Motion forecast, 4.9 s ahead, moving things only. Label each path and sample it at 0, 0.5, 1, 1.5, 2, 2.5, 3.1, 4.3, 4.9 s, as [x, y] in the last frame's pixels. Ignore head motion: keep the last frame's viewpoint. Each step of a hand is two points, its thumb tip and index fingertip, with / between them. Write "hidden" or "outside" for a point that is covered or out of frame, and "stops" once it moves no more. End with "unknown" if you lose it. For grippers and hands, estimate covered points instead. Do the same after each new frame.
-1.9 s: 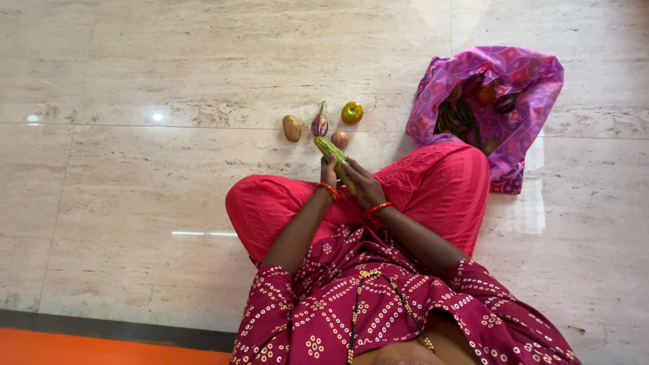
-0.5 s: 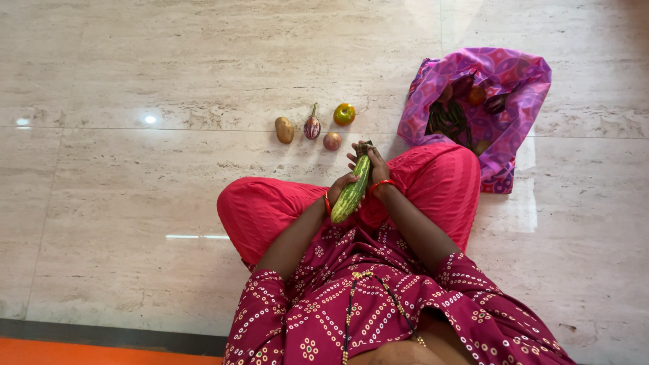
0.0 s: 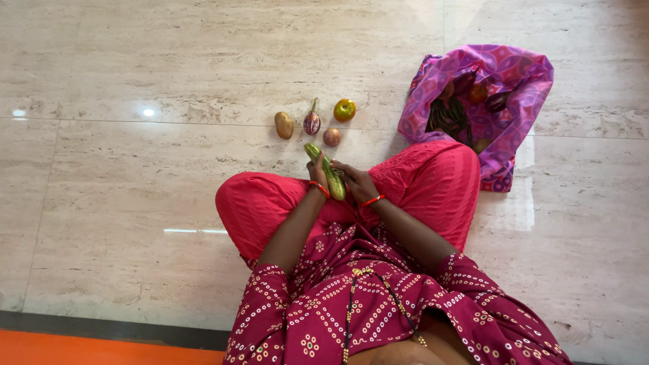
green striped cucumber: [327, 171] [311, 161] [328, 161] [317, 164] [326, 168] [339, 165] [351, 202] [350, 184] [328, 164]
small dark green cloth: hidden hidden hidden hidden [344, 180] [344, 186] hidden [356, 160] hidden
left hand: [321, 150]/[325, 153] [311, 153]/[309, 159] [334, 158]/[336, 157] [311, 149]/[320, 149] [317, 150]/[329, 153] [332, 155]/[347, 154] [371, 194]/[370, 183] [350, 162]/[359, 166] [315, 151]/[331, 150]
right hand: [341, 176]/[332, 165] [334, 184]/[325, 169] [335, 183]/[341, 160] [336, 182]/[335, 159] [342, 178]/[341, 158] [346, 177]/[345, 158] [363, 161]/[358, 164] [357, 158]/[354, 151] [350, 181]/[338, 176]

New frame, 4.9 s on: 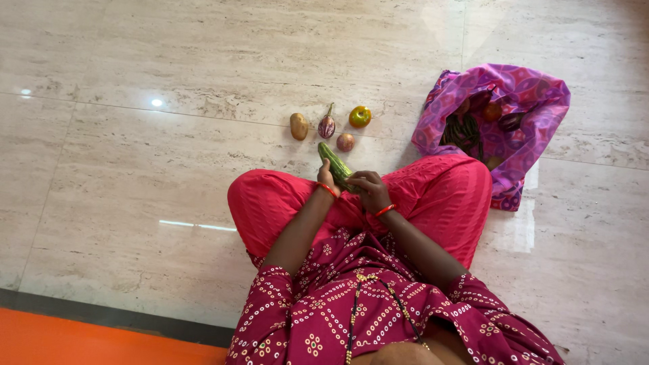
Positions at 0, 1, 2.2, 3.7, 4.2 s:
green striped cucumber: [338, 167] [360, 190] [362, 186] [351, 169] [334, 164]
left hand: [325, 154]/[341, 154] [369, 172]/[368, 176] [368, 178]/[368, 176] [349, 163]/[348, 162] [335, 161]/[333, 166]
right hand: [359, 186]/[348, 180] [375, 163]/[370, 154] [382, 154]/[380, 144] [368, 172]/[366, 164] [348, 183]/[349, 167]

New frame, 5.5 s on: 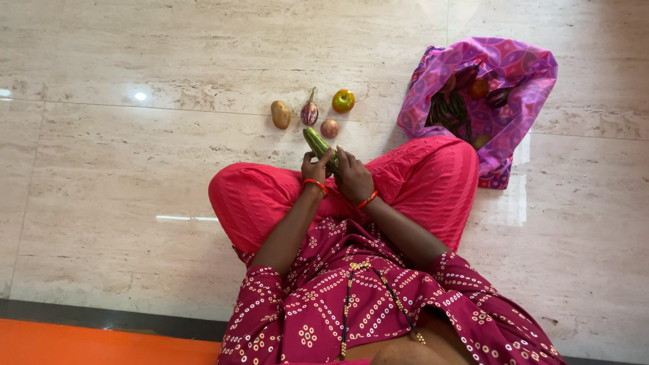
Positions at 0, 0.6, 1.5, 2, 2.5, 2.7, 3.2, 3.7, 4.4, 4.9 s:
green striped cucumber: [322, 149] [335, 150] [344, 179] [349, 182] [341, 165] [326, 158] [340, 168] [346, 175] [322, 159] [341, 166]
small dark green cloth: hidden hidden hidden [368, 145] [358, 143] [343, 161] [351, 155] [359, 149] [341, 171] hidden
left hand: [330, 150]/[321, 153] [330, 151]/[325, 145] [354, 177]/[354, 165] [354, 178]/[364, 172] [342, 155]/[345, 151] [321, 144]/[328, 144] [336, 151]/[348, 157] [348, 158]/[359, 168] [310, 141]/[329, 146] [339, 147]/[353, 155]
right hand: [335, 172]/[339, 146] [339, 169]/[347, 145] [364, 144]/[358, 142] [374, 135]/[364, 144] [355, 146]/[352, 143] [343, 164]/[338, 152] [352, 164]/[341, 154] [360, 151]/[354, 137] [345, 173]/[334, 162] [355, 162]/[346, 149]

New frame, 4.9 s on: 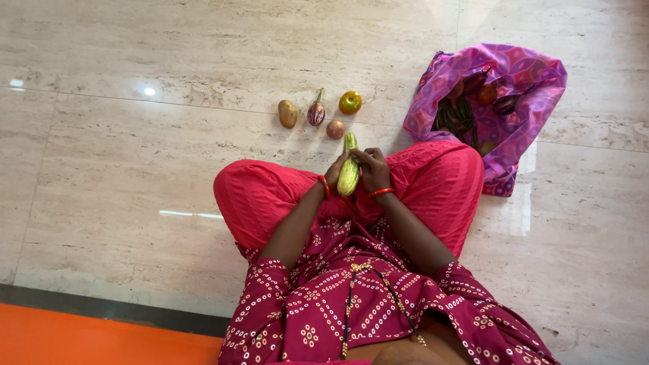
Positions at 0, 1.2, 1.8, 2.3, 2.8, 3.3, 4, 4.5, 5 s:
green striped cucumber: [349, 166] [316, 151] [343, 157] [352, 175] [351, 175] [354, 166] [354, 166] [326, 150] [340, 150]
small dark green cloth: hidden hidden [360, 160] [375, 151] [379, 145] [378, 138] [377, 148] hidden hidden
left hand: [347, 148]/[361, 156] [312, 142]/[314, 148] [343, 152]/[340, 140] [352, 164]/[364, 172] [347, 166]/[365, 171] [347, 152]/[363, 160] [348, 154]/[360, 159] [311, 140]/[324, 137] [333, 145]/[332, 138]
right hand: [362, 162]/[354, 149] [350, 163]/[346, 155] [359, 162]/[356, 148] [374, 148]/[372, 138] [380, 143]/[375, 137] [378, 141]/[374, 130] [374, 150]/[383, 131] [348, 177]/[336, 169] [353, 172]/[340, 166]

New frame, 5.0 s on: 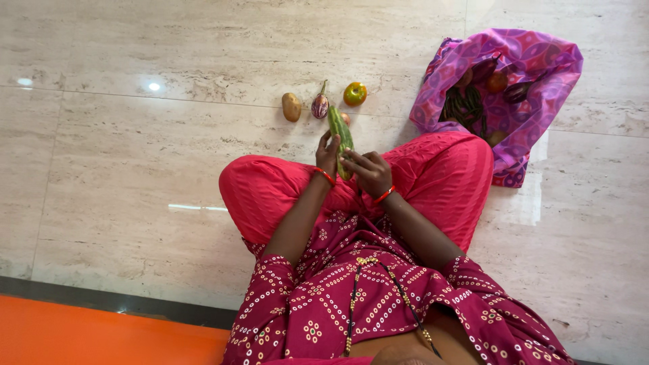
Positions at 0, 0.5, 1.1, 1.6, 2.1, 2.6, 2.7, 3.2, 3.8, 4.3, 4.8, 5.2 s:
green striped cucumber: [342, 142] [361, 160] [357, 167] [324, 150] [332, 152] [344, 157] [344, 157] [335, 153] [334, 152] [340, 153] [329, 153] [338, 150]
left hand: [335, 136]/[334, 128] [359, 151]/[367, 142] [357, 153]/[366, 157] [309, 137]/[322, 136] [318, 138]/[332, 138] [332, 141]/[347, 143] [333, 141]/[347, 143] [319, 142]/[338, 143] [320, 138]/[337, 139] [327, 138]/[342, 139] [315, 140]/[334, 140] [331, 139]/[341, 138]
right hand: [355, 164]/[341, 158] [380, 143]/[370, 133] [379, 143]/[370, 130] [345, 179]/[334, 171] [355, 171]/[344, 160] [359, 162]/[353, 148] [359, 162]/[353, 148] [359, 165]/[351, 151] [351, 165]/[349, 147] [360, 153]/[352, 143] [345, 169]/[341, 151] [353, 163]/[348, 146]

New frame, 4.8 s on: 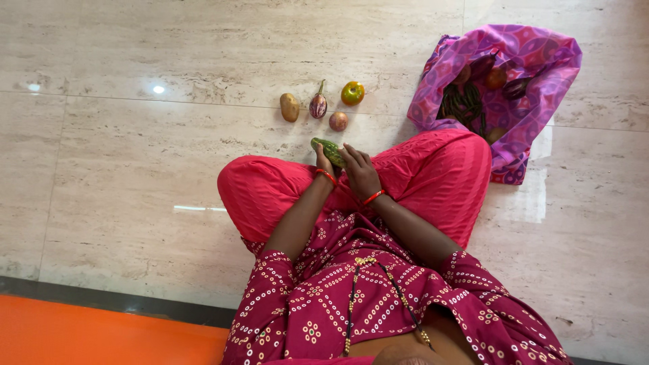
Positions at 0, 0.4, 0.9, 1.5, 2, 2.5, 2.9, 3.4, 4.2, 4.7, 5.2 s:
green striped cucumber: [330, 152] [339, 148] [354, 159] [332, 140] [357, 176] [363, 171] [367, 169] [363, 168] [321, 142] [358, 168] [359, 175]
left hand: [316, 139]/[335, 139] [331, 138]/[341, 137] [345, 141]/[358, 143] [322, 134]/[335, 136] [355, 148]/[372, 148] [370, 159]/[372, 154] [361, 153]/[376, 165] [359, 149]/[372, 161] [317, 131]/[330, 134] [350, 145]/[369, 145] [366, 168]/[371, 171]
right hand: [345, 167]/[341, 149] [353, 161]/[348, 144] [362, 149]/[357, 136] [342, 174]/[333, 164] [362, 145]/[356, 135] [376, 128]/[370, 128] [385, 125]/[375, 125] [384, 124]/[376, 122] [339, 174]/[329, 165] [359, 151]/[351, 142] [379, 134]/[374, 129]

